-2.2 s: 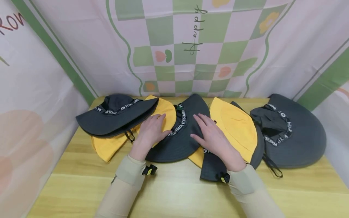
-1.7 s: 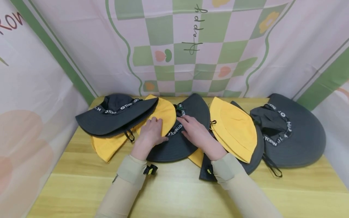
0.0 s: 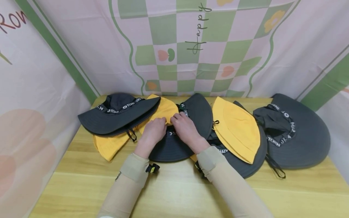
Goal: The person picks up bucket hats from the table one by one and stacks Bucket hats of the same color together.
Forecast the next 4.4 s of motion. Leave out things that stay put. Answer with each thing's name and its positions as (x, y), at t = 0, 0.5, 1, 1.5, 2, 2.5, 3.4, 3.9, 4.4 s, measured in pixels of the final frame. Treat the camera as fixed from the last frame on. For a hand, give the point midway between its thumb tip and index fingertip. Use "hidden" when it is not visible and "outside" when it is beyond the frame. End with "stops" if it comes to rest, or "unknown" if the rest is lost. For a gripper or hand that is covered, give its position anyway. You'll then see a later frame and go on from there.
yellow bucket hat with green sprout: (164, 110) (166, 108) (168, 107) (170, 108) (172, 110) (174, 111) (180, 111) (182, 111) (184, 111)
left hand: (172, 125) (175, 122) (177, 120) (180, 122) (182, 125) (183, 130) (182, 124) (180, 122) (178, 120)
right hand: (181, 122) (183, 118) (185, 115) (190, 116) (194, 120) (197, 122) (200, 117) (203, 116) (205, 113)

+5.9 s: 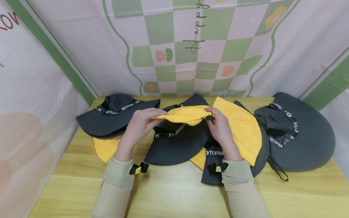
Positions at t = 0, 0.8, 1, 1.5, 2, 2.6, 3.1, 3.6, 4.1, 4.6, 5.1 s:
yellow bucket hat with green sprout: (185, 114) (183, 114) (183, 112) (179, 114) (179, 117) (177, 120) (177, 123) stops
yellow bucket hat with chin cord: (242, 129) (242, 129) (242, 129) (242, 129) (242, 129) (242, 129) (242, 129) (242, 129) (242, 129) (242, 129) (233, 130)
left hand: (173, 118) (169, 110) (167, 108) (162, 105) (161, 108) (157, 109) stops
right hand: (213, 114) (220, 108) (220, 107) (217, 107) (215, 110) (209, 117) (210, 119) (214, 118) (225, 119) (236, 118) (253, 117)

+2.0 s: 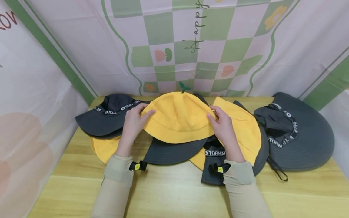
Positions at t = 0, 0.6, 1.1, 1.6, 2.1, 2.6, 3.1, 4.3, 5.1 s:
yellow bucket hat with chin cord: (242, 128) (242, 128) (242, 128) (242, 128) (242, 128) (242, 128) (234, 131) stops
right hand: (215, 110) (209, 117) (209, 120) (214, 118) (224, 119) (236, 118) (253, 117) (261, 121) (265, 117)

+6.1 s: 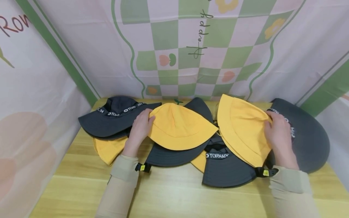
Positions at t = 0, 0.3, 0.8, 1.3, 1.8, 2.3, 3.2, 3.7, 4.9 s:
yellow bucket hat with green sprout: (181, 126) (181, 126) (182, 126) (183, 126) (181, 124) (182, 122) (184, 125) (181, 125) (172, 118)
yellow bucket hat with chin cord: (244, 128) (247, 129) (256, 126) (262, 125) (264, 127) (262, 129) (237, 130) (222, 128) (195, 127)
left hand: (161, 114) (162, 113) (163, 113) (164, 113) (162, 112) (163, 112) (167, 111) (171, 112) (177, 115)
right hand: (275, 115) (280, 113) (290, 110) (298, 107) (294, 108) (288, 108) (255, 109) (234, 107) (205, 103)

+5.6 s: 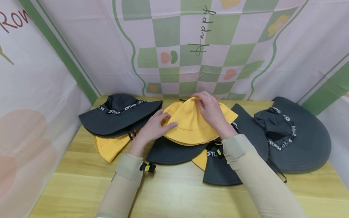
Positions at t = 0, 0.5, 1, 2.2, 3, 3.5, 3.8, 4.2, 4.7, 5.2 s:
yellow bucket hat with green sprout: (172, 111) (177, 142) (176, 142) (178, 142) (178, 143) (180, 143) (183, 145) (188, 148) (192, 149) (192, 149)
yellow bucket hat with chin cord: (194, 123) (191, 122) (191, 121) (189, 121) (191, 121) (193, 121) (195, 123) (200, 125) (205, 126) (204, 126)
left hand: (181, 122) (178, 117) (176, 117) (176, 114) (176, 113) (176, 114) (178, 115) (179, 118) (175, 117) (156, 128)
right hand: (201, 98) (202, 97) (212, 107) (213, 109) (217, 109) (221, 109) (224, 111) (232, 114) (238, 116) (239, 117)

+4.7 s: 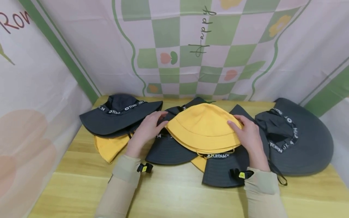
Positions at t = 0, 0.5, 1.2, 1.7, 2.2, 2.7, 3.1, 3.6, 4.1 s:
yellow bucket hat with green sprout and cord: (111, 146) (111, 146) (102, 143) (103, 143) (104, 141) (123, 128) (124, 125) (119, 118) (121, 118)
black bucket hat with lettered band: (119, 114) (119, 114) (119, 114) (119, 114) (119, 114) (124, 110) (127, 108) (137, 100) (143, 101)
left hand: (175, 118) (155, 129) (135, 142) (132, 143) (128, 136) (124, 127) (124, 123) (112, 112) (108, 108)

